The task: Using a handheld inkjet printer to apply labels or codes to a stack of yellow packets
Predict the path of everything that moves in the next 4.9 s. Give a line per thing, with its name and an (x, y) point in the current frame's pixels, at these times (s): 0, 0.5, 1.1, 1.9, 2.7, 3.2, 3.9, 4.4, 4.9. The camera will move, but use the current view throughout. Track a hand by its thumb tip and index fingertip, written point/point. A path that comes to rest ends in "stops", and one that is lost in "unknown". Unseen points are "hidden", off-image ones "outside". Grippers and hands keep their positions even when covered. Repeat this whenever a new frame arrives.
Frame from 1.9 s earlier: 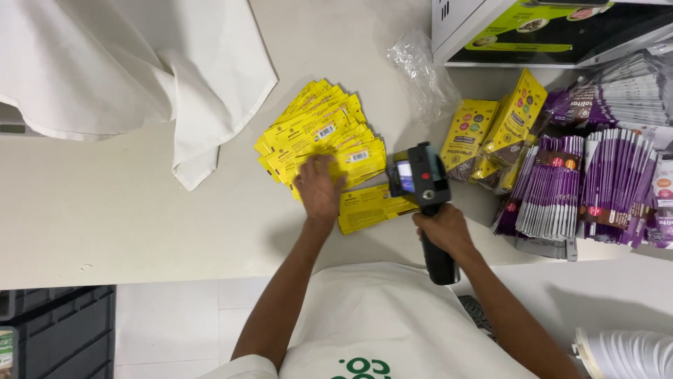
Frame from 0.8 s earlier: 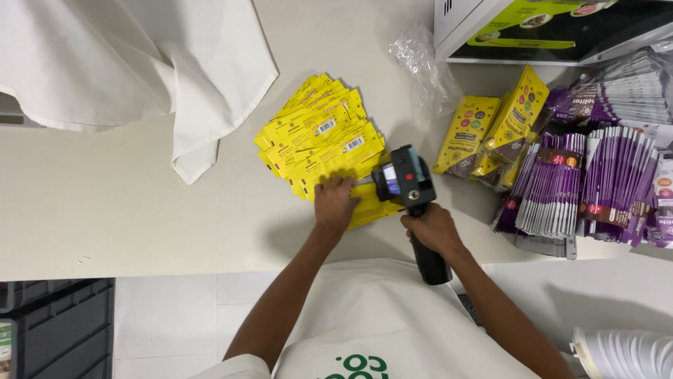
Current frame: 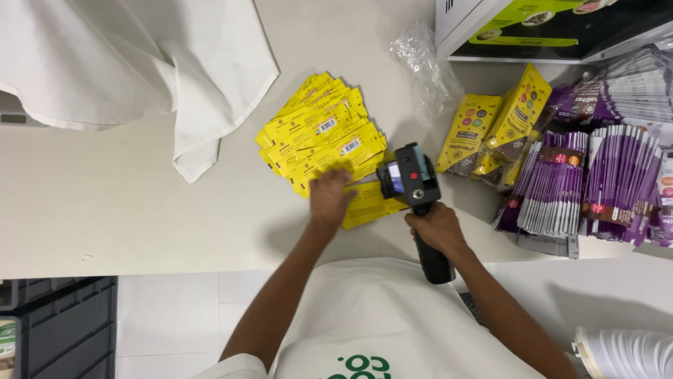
black handheld inkjet printer: (416, 194) (431, 188) (403, 195) (402, 197) (401, 200) (447, 187) (411, 194) (410, 192) (407, 197)
flat yellow packet: hidden hidden hidden hidden (375, 196) (359, 170) (350, 150) (350, 150) hidden
left hand: (356, 192)/(351, 181) (358, 196)/(354, 193) (357, 202)/(351, 191) (358, 202)/(351, 191) (363, 202)/(357, 195) (336, 169)/(333, 165) (362, 201)/(359, 186) (358, 199)/(357, 190) (358, 200)/(351, 188)
right hand: (406, 219)/(414, 225) (416, 214)/(426, 221) (399, 219)/(407, 221) (395, 222)/(403, 226) (397, 223)/(408, 229) (429, 208)/(438, 224) (402, 220)/(410, 226) (402, 218)/(411, 221) (401, 223)/(410, 228)

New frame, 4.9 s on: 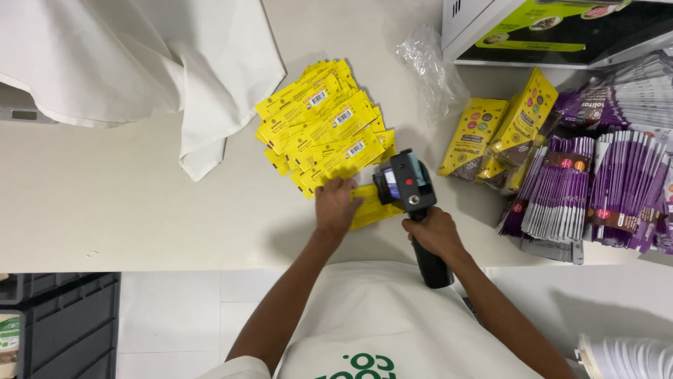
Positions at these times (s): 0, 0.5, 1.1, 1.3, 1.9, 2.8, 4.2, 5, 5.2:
black handheld inkjet printer: (411, 199) (442, 191) (420, 193) (441, 190) (433, 190) (414, 198) (410, 198) (437, 195) (442, 194)
flat yellow packet: (376, 201) (377, 195) (331, 175) (331, 175) hidden hidden hidden hidden hidden
flat yellow packet: hidden hidden (380, 199) (362, 179) (341, 164) hidden hidden hidden hidden
left hand: (361, 201)/(354, 189) (354, 197)/(349, 194) (360, 202)/(357, 197) (337, 186)/(333, 177) (361, 197)/(359, 195) (365, 203)/(360, 197) (366, 205)/(360, 193) (363, 208)/(356, 196) (362, 203)/(357, 200)
right hand: (404, 225)/(414, 230) (430, 217)/(435, 227) (413, 219)/(421, 223) (427, 214)/(433, 224) (423, 214)/(431, 220) (406, 223)/(416, 228) (401, 223)/(412, 224) (420, 219)/(428, 233) (426, 219)/(433, 231)

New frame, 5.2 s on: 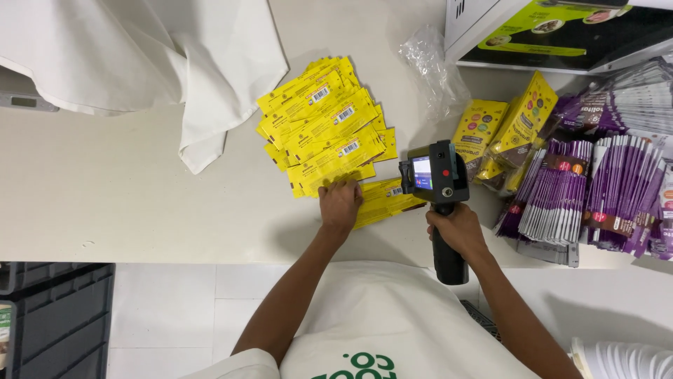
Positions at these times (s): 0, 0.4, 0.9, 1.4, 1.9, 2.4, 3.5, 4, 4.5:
black handheld inkjet printer: (442, 191) (419, 197) (440, 193) (409, 196) (412, 199) (444, 193) (409, 203) (435, 193) (404, 200)
flat yellow packet: hidden (377, 198) (371, 193) (334, 165) hidden hidden hidden hidden hidden
flat yellow packet: hidden hidden hidden hidden (378, 201) (367, 181) hidden hidden hidden
left hand: (361, 200)/(357, 196) (358, 198)/(352, 189) (350, 193)/(347, 186) (362, 200)/(359, 188) (361, 203)/(355, 190) (341, 186)/(338, 181) (362, 206)/(354, 194) (356, 203)/(353, 201) (364, 203)/(360, 192)
right hand: (425, 216)/(431, 228) (407, 223)/(419, 228) (425, 214)/(432, 226) (400, 221)/(411, 223) (405, 224)/(414, 229) (429, 214)/(435, 227) (400, 227)/(408, 234) (423, 216)/(430, 224) (398, 224)/(406, 227)

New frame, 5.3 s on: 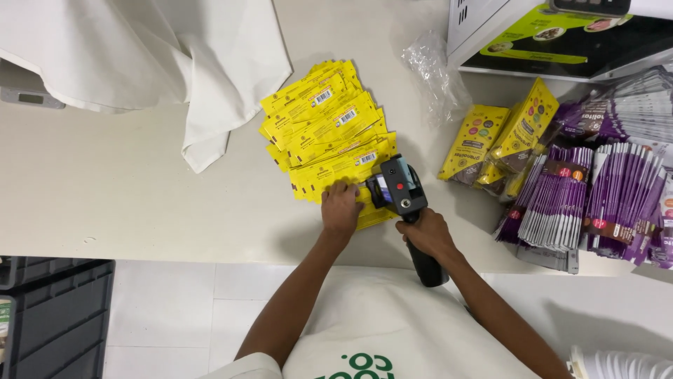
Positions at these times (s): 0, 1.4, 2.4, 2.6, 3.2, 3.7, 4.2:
black handheld inkjet printer: (404, 201) (454, 199) (442, 195) (419, 197) (433, 195) (401, 203) (424, 197)
fanned pile of yellow packets: (326, 125) (327, 119) (326, 111) stops
flat yellow packet: hidden (379, 197) (370, 189) (343, 163) hidden hidden hidden
flat yellow packet: hidden hidden hidden (378, 199) (354, 164) (348, 160) hidden
flat yellow packet: hidden hidden hidden hidden hidden (376, 200) (344, 162)
left hand: (362, 204)/(357, 195) (340, 157)/(335, 154) (346, 191)/(344, 186) (355, 195)/(347, 184) (336, 175)/(326, 160) (365, 207)/(358, 199) (347, 183)/(340, 167)
right hand: (399, 224)/(406, 233) (435, 214)/(443, 234) (424, 212)/(432, 227) (405, 221)/(415, 232) (419, 218)/(426, 229) (397, 227)/(405, 233) (410, 221)/(419, 233)

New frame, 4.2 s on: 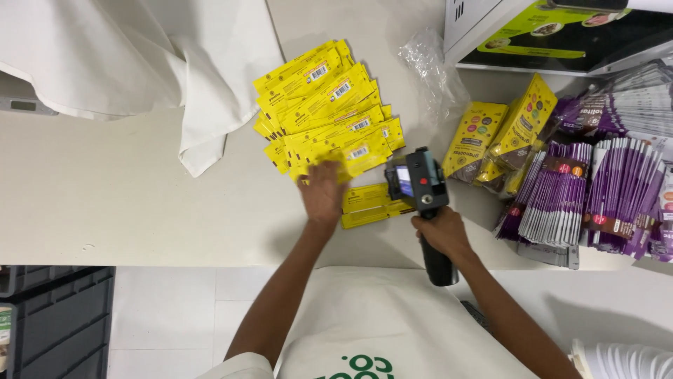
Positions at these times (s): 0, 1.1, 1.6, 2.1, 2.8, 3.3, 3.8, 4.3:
black handheld inkjet printer: (424, 197) (413, 198) (442, 196) (444, 198) (436, 193) (405, 200) (447, 194) (404, 198)
flat yellow packet: hidden hidden (379, 198) (357, 173) (330, 164) (330, 164) hidden hidden
flat yellow packet: hidden hidden hidden hidden hidden (377, 201) (357, 156) hidden
left hand: (346, 184)/(339, 169) (359, 201)/(357, 191) (365, 205)/(362, 191) (340, 178)/(337, 170) (355, 203)/(352, 197) (363, 206)/(360, 194) (335, 154)/(334, 152) (362, 206)/(356, 196)
right hand: (410, 222)/(419, 234) (404, 221)/(414, 227) (423, 218)/(432, 234) (428, 219)/(434, 235) (421, 213)/(429, 226) (396, 224)/(407, 232) (430, 213)/(438, 231) (395, 223)/(405, 229)

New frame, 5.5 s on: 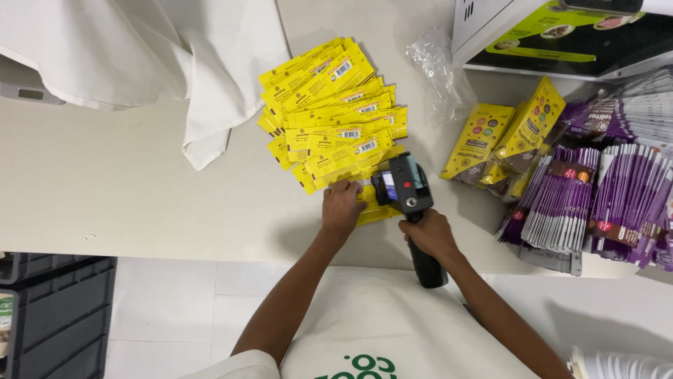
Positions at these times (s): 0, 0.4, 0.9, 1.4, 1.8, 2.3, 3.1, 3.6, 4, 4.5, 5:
black handheld inkjet printer: (409, 200) (442, 196) (407, 200) (433, 199) (416, 198) (454, 202) (413, 216) (439, 217) (402, 220) (432, 219) (424, 214)
flat yellow packet: (380, 200) (380, 197) (355, 163) hidden hidden hidden hidden hidden hidden hidden hidden
flat yellow packet: hidden hidden hidden hidden (381, 199) (368, 156) (370, 159) (370, 159) (370, 159) hidden hidden
flat yellow packet: hidden hidden hidden hidden hidden hidden (378, 215) (374, 206) (343, 180) hidden hidden
flat yellow packet: hidden hidden hidden hidden hidden hidden hidden hidden (375, 214) (346, 176) (339, 170)
left hand: (365, 205)/(360, 194) (363, 199)/(359, 188) (365, 202)/(361, 193) (347, 181)/(342, 171) (362, 202)/(360, 194) (348, 156)/(347, 144) (365, 214)/(363, 203) (353, 203)/(352, 197) (363, 221)/(358, 210) (326, 191)/(325, 183) (357, 217)/(353, 208)
right hand: (400, 227)/(408, 232) (426, 216)/(434, 230) (397, 224)/(408, 228) (415, 219)/(423, 232) (406, 221)/(416, 226) (434, 222)/(442, 235) (399, 239)/(410, 249) (420, 238)/(428, 254) (394, 245)/(402, 252) (415, 240)/(422, 254) (410, 238)/(422, 245)

